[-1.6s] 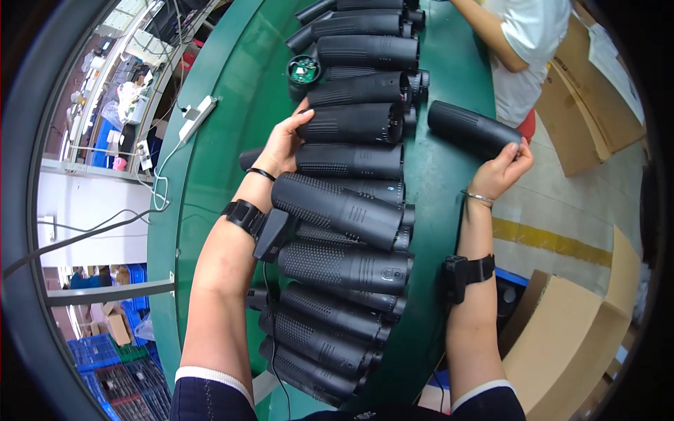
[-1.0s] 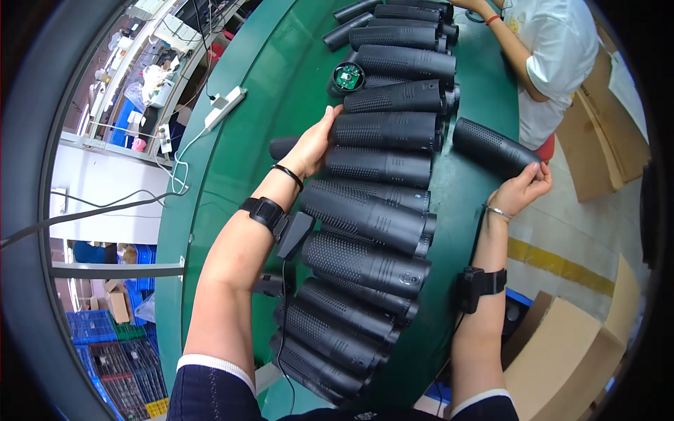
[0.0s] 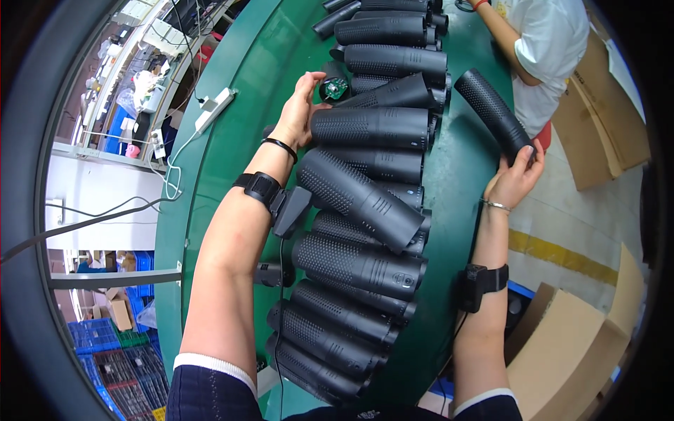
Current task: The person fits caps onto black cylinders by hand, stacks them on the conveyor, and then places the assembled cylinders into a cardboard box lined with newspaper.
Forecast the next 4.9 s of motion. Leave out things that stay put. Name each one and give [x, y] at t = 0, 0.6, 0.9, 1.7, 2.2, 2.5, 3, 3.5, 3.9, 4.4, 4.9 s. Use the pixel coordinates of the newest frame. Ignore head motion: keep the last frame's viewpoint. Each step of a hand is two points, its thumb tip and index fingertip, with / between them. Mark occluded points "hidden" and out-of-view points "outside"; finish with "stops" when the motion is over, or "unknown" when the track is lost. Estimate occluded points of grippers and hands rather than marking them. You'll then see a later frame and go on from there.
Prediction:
black perforated cylinder: [495, 114] [468, 116] [502, 108] [508, 117] [315, 278] [269, 409] [269, 409] hidden hidden hidden hidden
black cylinder with circuit board: [334, 88] [329, 82] [318, 85] [175, 277] [235, 420] outside [300, 402] outside hidden hidden hidden
newspaper sheet: hidden hidden hidden hidden [566, 379] [566, 379] [566, 379] [566, 379] [566, 379] [566, 379] [526, 366]
left hand: [311, 70]/[328, 72] [309, 86]/[317, 79] [312, 90]/[314, 81] [211, 286]/[187, 245] outside/[232, 384] outside/[285, 407] outside outside outside outside outside
right hand: [532, 148]/[535, 141] [513, 141]/[518, 125] [536, 150]/[530, 137] [537, 154]/[540, 142] [394, 232]/[403, 191] [323, 379]/[306, 328] [383, 352]/[371, 322] unknown

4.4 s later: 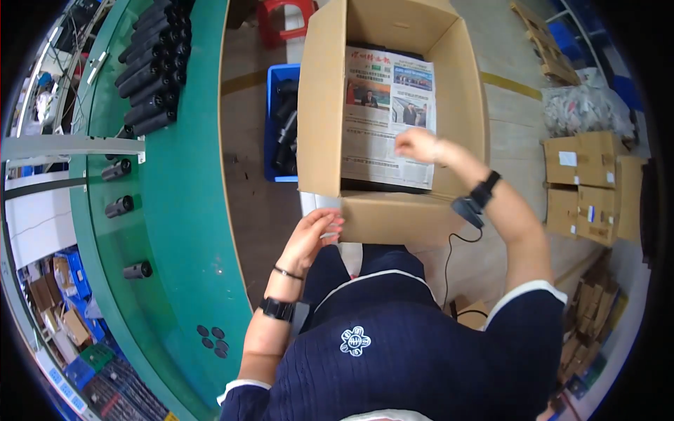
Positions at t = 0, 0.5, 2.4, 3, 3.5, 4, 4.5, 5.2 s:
newspaper sheet: [389, 118] [386, 111] [526, 343] [478, 340] [469, 328] [454, 317] [459, 315] hidden
left hand: [331, 214]/[340, 211] [328, 244]/[330, 241] [480, 154]/[479, 158] [491, 225]/[488, 224] [495, 250]/[491, 248] [483, 242]/[480, 239] [481, 238]/[479, 236] [412, 127]/[415, 130]
right hand: [402, 155]/[397, 152] [386, 173]/[371, 163] [511, 369]/[511, 373] [461, 315]/[466, 321] [456, 303]/[458, 311] [451, 295]/[450, 309] [458, 291]/[457, 297] [463, 112]/[464, 97]

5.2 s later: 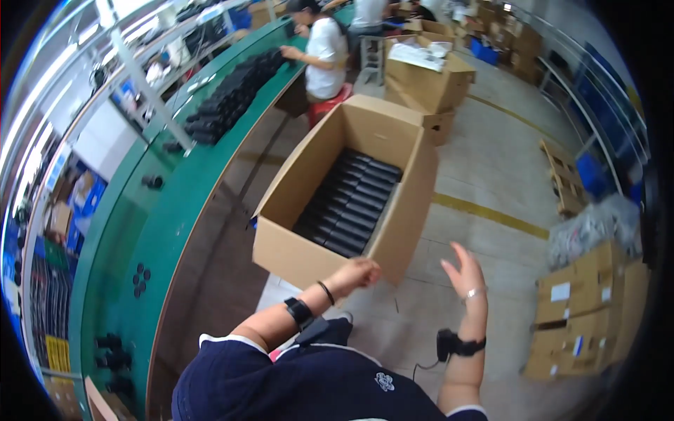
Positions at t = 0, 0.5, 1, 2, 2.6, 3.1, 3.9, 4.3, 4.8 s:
bunch of black cylinders: [356, 216] [356, 216] [356, 216] [351, 215] [352, 212] [353, 213] [351, 190] [342, 184] [275, 255]
left hand: [374, 269]/[377, 273] [301, 193]/[304, 195] [336, 253]/[331, 270] [343, 236]/[333, 250] [353, 223]/[341, 238] [353, 223]/[346, 230] [345, 195]/[339, 200] [325, 178]/[325, 183] [255, 254]/[276, 245]
right hand: [447, 267]/[457, 248] [336, 134]/[336, 137] [371, 198]/[373, 196] [363, 212]/[367, 197] [362, 209]/[364, 210] [365, 206]/[364, 216] [366, 179]/[362, 188] [363, 159]/[355, 172] [306, 216]/[300, 229]

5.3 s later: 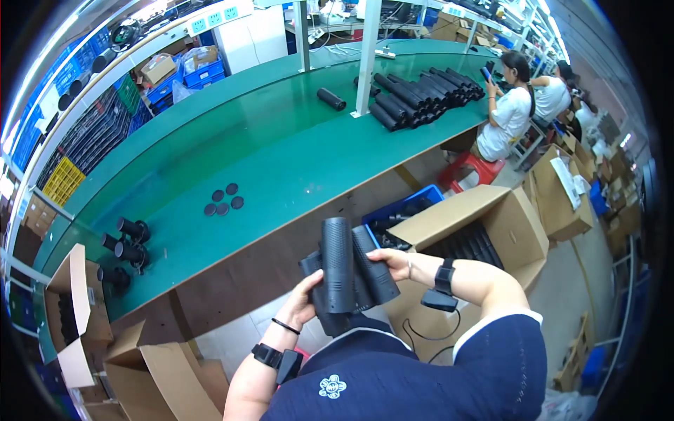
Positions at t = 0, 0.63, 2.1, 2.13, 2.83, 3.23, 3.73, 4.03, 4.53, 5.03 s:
bunch of black cylinders: [345, 276] [279, 150] [280, 167] stops
black capped cylinder: hidden hidden [277, 169] [277, 169] [251, 165] [255, 160] [231, 178] [230, 198] stops
left hand: [321, 270]/[333, 269] [260, 158]/[270, 160] [248, 180]/[243, 189] [247, 181]/[243, 191] [254, 188]/[247, 191] [243, 184]/[235, 189] [239, 176]/[226, 167] [237, 199]/[227, 191] [233, 204]/[226, 199] [241, 204]/[226, 195]
right hand: [370, 254]/[352, 262] [292, 144]/[286, 152] [311, 155]/[322, 150] [312, 155]/[323, 150] [250, 165]/[246, 150] [256, 164]/[253, 144] [240, 164]/[232, 166] [235, 189]/[224, 189] [233, 199]/[222, 198] [238, 204]/[223, 195]

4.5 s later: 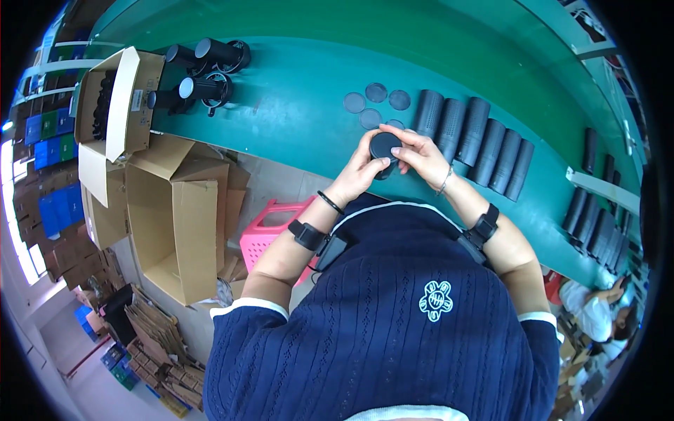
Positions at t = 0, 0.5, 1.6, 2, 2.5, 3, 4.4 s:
black capped cylinder: [384, 151] [387, 153] [385, 155] [408, 155] [551, 97] [547, 86] [575, 106]
black capped cylinder: [428, 116] [428, 116] [428, 116] [428, 116] [420, 125] [423, 132] [417, 138]
left hand: [388, 161]/[386, 131] [398, 172]/[390, 132] [395, 165]/[393, 142] [407, 198]/[413, 161] [435, 117]/[414, 86] [424, 152]/[429, 115] [428, 160]/[422, 122]
right hand: [394, 151]/[382, 129] [393, 174]/[386, 134] [397, 159]/[388, 134] [417, 163]/[408, 118] [525, 104]/[547, 100] [521, 98]/[535, 83] [425, 141]/[416, 117]

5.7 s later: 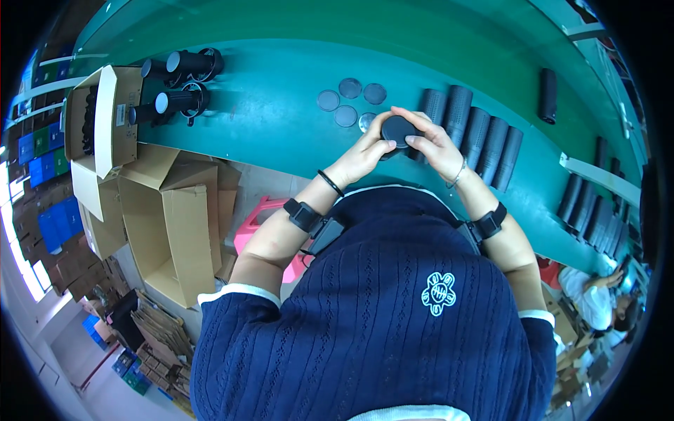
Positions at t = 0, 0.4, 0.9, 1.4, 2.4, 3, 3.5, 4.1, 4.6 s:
black capped cylinder: [397, 133] [394, 128] [397, 124] [394, 137] [457, 82] [529, 86] [535, 92] stops
black capped cylinder: [432, 112] [432, 112] [432, 112] [432, 112] [432, 112] [427, 120] [427, 131] [501, 58] [499, 57]
black capped cylinder: [456, 116] [456, 116] [456, 116] [456, 116] [456, 116] [456, 116] [456, 116] [446, 120] [421, 126]
left hand: [395, 142]/[394, 111] [400, 150]/[396, 112] [408, 146]/[399, 102] [404, 156]/[395, 117] [411, 96]/[403, 80] [418, 141]/[426, 103] [426, 150]/[425, 112] [463, 118]/[439, 78] [420, 141]/[431, 106]
right hand: [406, 143]/[394, 110] [402, 139]/[392, 109] [400, 159]/[396, 111] [399, 154]/[395, 110] [443, 126]/[467, 86] [519, 94]/[537, 85] [432, 130]/[424, 112] [487, 77]/[510, 63] [456, 104]/[448, 94]

